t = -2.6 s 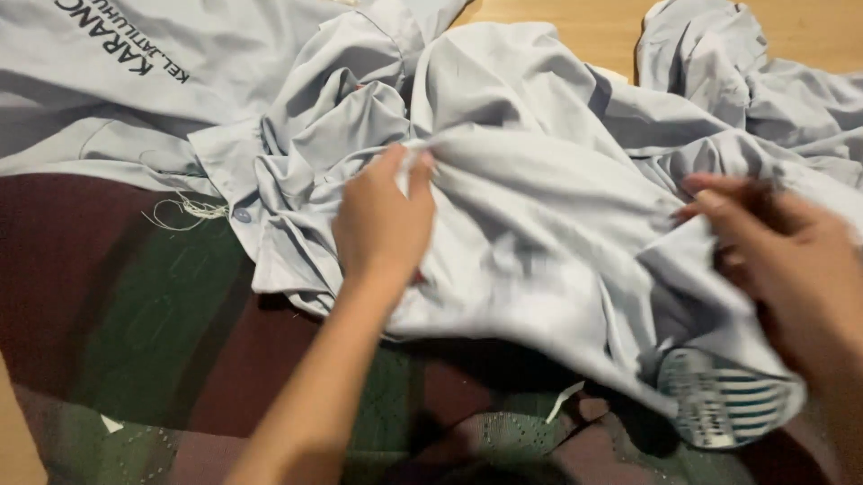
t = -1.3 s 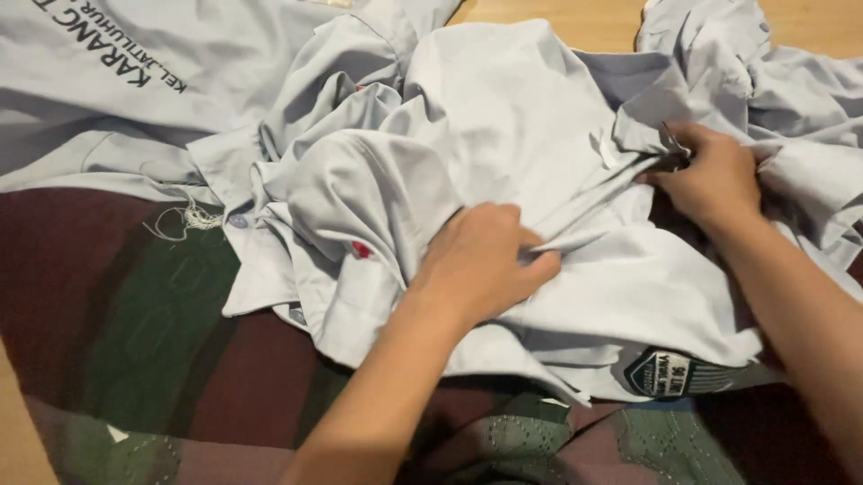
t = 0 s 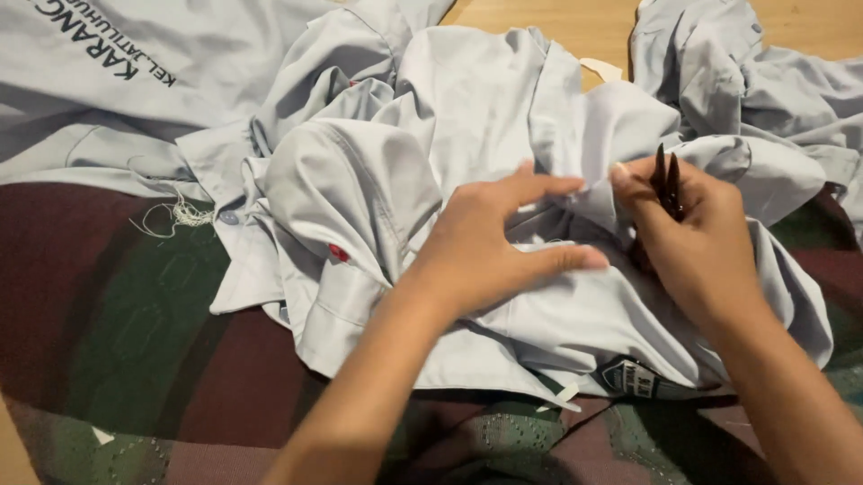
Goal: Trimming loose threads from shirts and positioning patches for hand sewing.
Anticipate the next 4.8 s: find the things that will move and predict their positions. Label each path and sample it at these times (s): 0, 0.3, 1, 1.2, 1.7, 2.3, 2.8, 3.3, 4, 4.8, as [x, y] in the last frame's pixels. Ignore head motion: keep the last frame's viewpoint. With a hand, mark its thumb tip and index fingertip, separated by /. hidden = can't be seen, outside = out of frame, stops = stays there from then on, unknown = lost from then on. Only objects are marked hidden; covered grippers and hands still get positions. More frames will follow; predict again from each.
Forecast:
light gray shirt with patches: [539, 222] [557, 231] stops
black thread snips: [667, 191] [710, 157] [622, 170] [594, 169] [596, 174] [608, 174] [599, 178] [649, 165] [596, 172] [596, 182]
left hand: [591, 270]/[579, 191] [618, 253]/[588, 142] [552, 176]/[544, 164] [555, 182]/[556, 169] [552, 192]/[559, 173] [552, 203]/[560, 179] [560, 203]/[570, 176] [545, 218]/[562, 206] [553, 187]/[559, 169] [558, 194]/[562, 190]
right hand: [624, 181]/[617, 197] [644, 142]/[649, 172] [603, 196]/[621, 134] [591, 197]/[597, 163] [602, 196]/[601, 168] [619, 198]/[616, 171] [608, 205]/[606, 174] [645, 182]/[648, 146] [613, 195]/[588, 150] [632, 208]/[591, 171]

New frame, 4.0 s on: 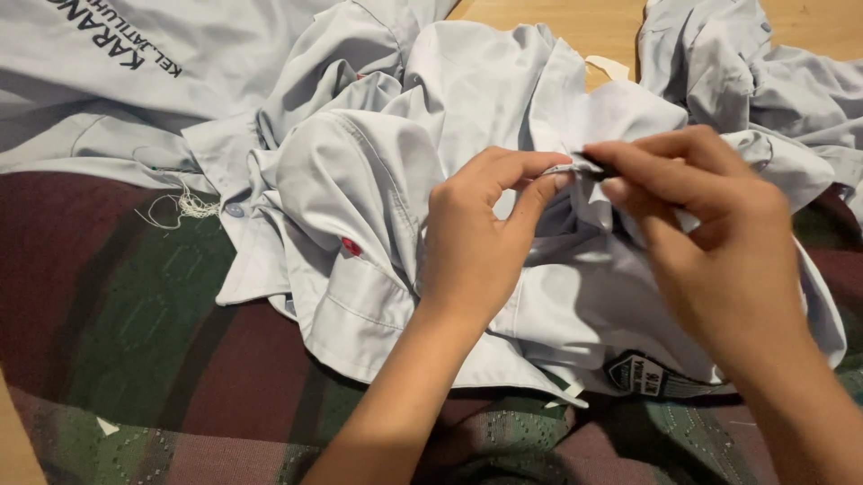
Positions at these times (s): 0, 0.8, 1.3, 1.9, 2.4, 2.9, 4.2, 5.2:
light gray shirt with patches: [553, 226] [559, 227] [558, 227] [561, 227] [561, 227] [564, 232] [540, 229] [527, 221]
black thread snips: [600, 170] [600, 180] [604, 180] [603, 185] [615, 184] [618, 193] [560, 171] hidden
left hand: [557, 184]/[563, 166] [562, 192]/[566, 187] [562, 191]/[565, 188] [559, 200]/[565, 192] [564, 195]/[562, 195] [565, 203]/[564, 202] [496, 255]/[497, 260] [321, 111]/[320, 109]
right hand: [617, 193]/[593, 147] [636, 206]/[596, 168] [643, 207]/[598, 166] [638, 208]/[599, 173] [631, 204]/[607, 160] [637, 215]/[596, 179] [534, 188]/[545, 184] [735, 220]/[739, 187]

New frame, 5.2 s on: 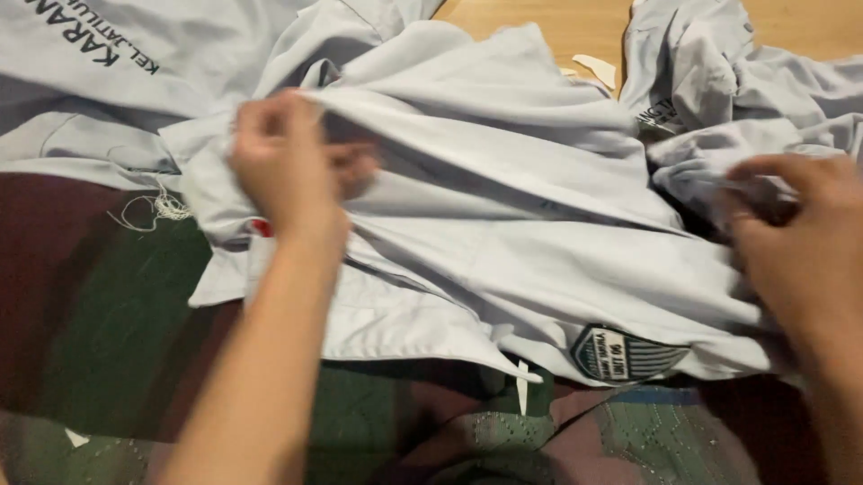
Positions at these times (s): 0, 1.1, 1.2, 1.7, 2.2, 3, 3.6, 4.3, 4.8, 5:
light gray shirt with patches: [519, 216] [526, 217] [527, 214] [542, 197] [528, 192] [545, 173] [551, 156] [554, 173] [549, 175] [548, 176]
black thread snips: hidden [659, 234] [664, 224] [649, 224] [633, 223] [670, 225] [705, 227] [650, 231] [655, 198] [657, 184]
left hand: [307, 104]/[306, 101] [465, 189]/[494, 145] [436, 160]/[454, 126] [472, 210]/[466, 188] [425, 143]/[435, 61] [367, 146]/[409, 116] [559, 230]/[568, 172] [577, 263]/[606, 215] [530, 262]/[571, 219] [529, 265]/[563, 224]
right hand: [726, 214]/[730, 181] [642, 252]/[649, 216] [653, 237]/[654, 204] [709, 208]/[691, 224] [619, 236]/[614, 192] [678, 192]/[758, 105] [655, 217]/[663, 214] [631, 244]/[644, 204] [743, 169]/[740, 167] [603, 182]/[625, 149]

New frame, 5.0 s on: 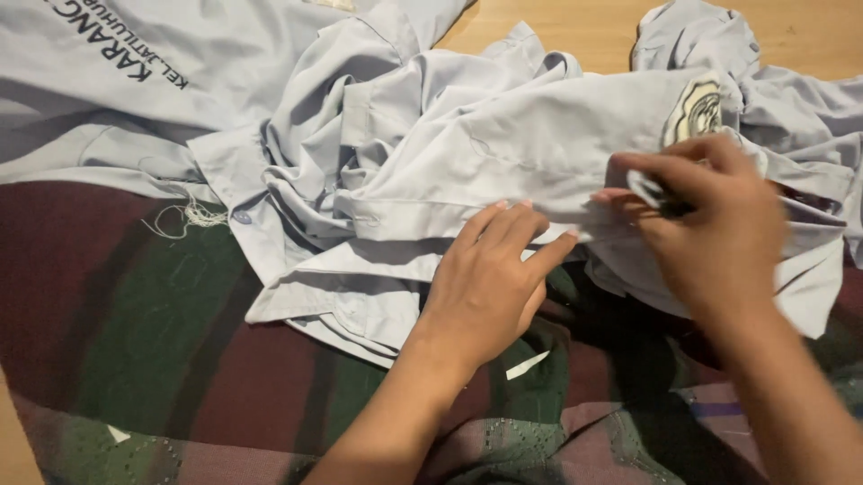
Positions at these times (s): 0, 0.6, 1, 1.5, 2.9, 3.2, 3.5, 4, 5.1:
black thread snips: [661, 195] [676, 200] [685, 203] [644, 195] hidden [646, 250] [679, 204] [668, 242] [625, 220]
left hand: [534, 273]/[568, 233] [536, 272]/[557, 232] [588, 202]/[604, 164] [492, 159]/[477, 112] [460, 135]/[478, 125] [456, 134]/[467, 123] [526, 109]/[510, 76] [576, 224]/[550, 235] [526, 213]/[523, 204]
right hand: [607, 193]/[629, 161] [633, 192]/[622, 185] [643, 190]/[645, 175] [608, 204]/[621, 166] [573, 290]/[557, 220] [562, 255]/[567, 217] [622, 210]/[616, 211] [620, 244]/[602, 175] [625, 213]/[604, 193]

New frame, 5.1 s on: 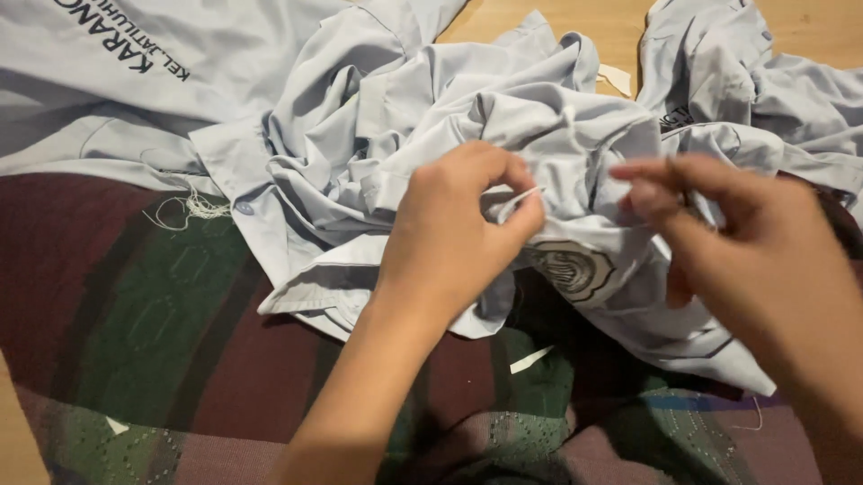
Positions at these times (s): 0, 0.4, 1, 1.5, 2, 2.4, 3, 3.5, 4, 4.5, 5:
light gray shirt with patches: [566, 189] [553, 179] [553, 182] [553, 168] [556, 177] [551, 164] [553, 171] [551, 166] [545, 165] [540, 180] [569, 191]
black thread snips: [631, 213] [617, 206] [592, 196] [589, 223] [604, 233] [596, 201] [620, 206] [571, 209] [565, 210] [587, 194] [660, 259]
left hand: [530, 206]/[527, 197] [508, 189]/[507, 187] [517, 162]/[516, 161] [498, 164]/[498, 166] [522, 204]/[485, 142] [529, 211]/[485, 104] [524, 198]/[478, 107] [493, 175]/[406, 99] [503, 167]/[435, 84] [481, 156]/[428, 81] [568, 238]/[550, 182]
right hand: [632, 206]/[610, 186] [556, 218]/[561, 207] [559, 226]/[566, 174] [568, 244]/[536, 189] [580, 256]/[559, 214] [568, 221]/[565, 186] [573, 201]/[570, 178] [539, 224]/[535, 196] [536, 215]/[524, 202] [511, 221]/[559, 217] [614, 270]/[610, 287]

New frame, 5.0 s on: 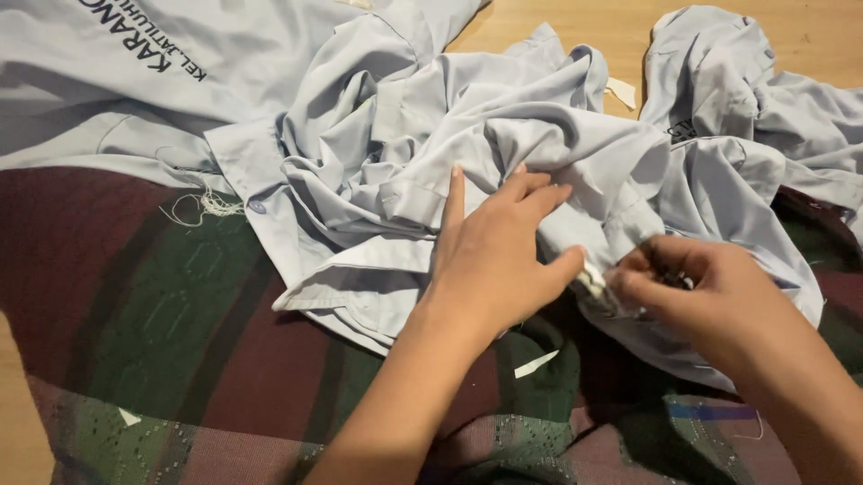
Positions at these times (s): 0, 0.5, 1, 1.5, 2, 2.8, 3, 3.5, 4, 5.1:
light gray shirt with patches: [580, 202] [579, 207] [590, 205] [622, 210] [589, 209] [574, 198] [561, 205] [574, 201] [594, 215] [589, 187]
black thread snips: [667, 272] [652, 186] [730, 195] [758, 225] [731, 207] [691, 179] [637, 210] [778, 222] [694, 168] [736, 229]
left hand: [578, 248]/[561, 193] [559, 264]/[564, 195] [598, 232]/[574, 192] [606, 188]/[621, 147] [517, 136]/[523, 139] [538, 143]/[553, 151] [542, 143]/[556, 155] [554, 150]/[552, 163] [587, 185]/[628, 128] [600, 253]/[582, 211]
right hand: [622, 282]/[617, 298] [597, 191]/[619, 205] [696, 172]/[683, 204] [710, 197]/[712, 183] [669, 203]/[678, 192] [631, 161]/[622, 174] [580, 181]/[583, 162] [844, 143]/[811, 164] [609, 173]/[625, 174] [676, 207]/[667, 230]

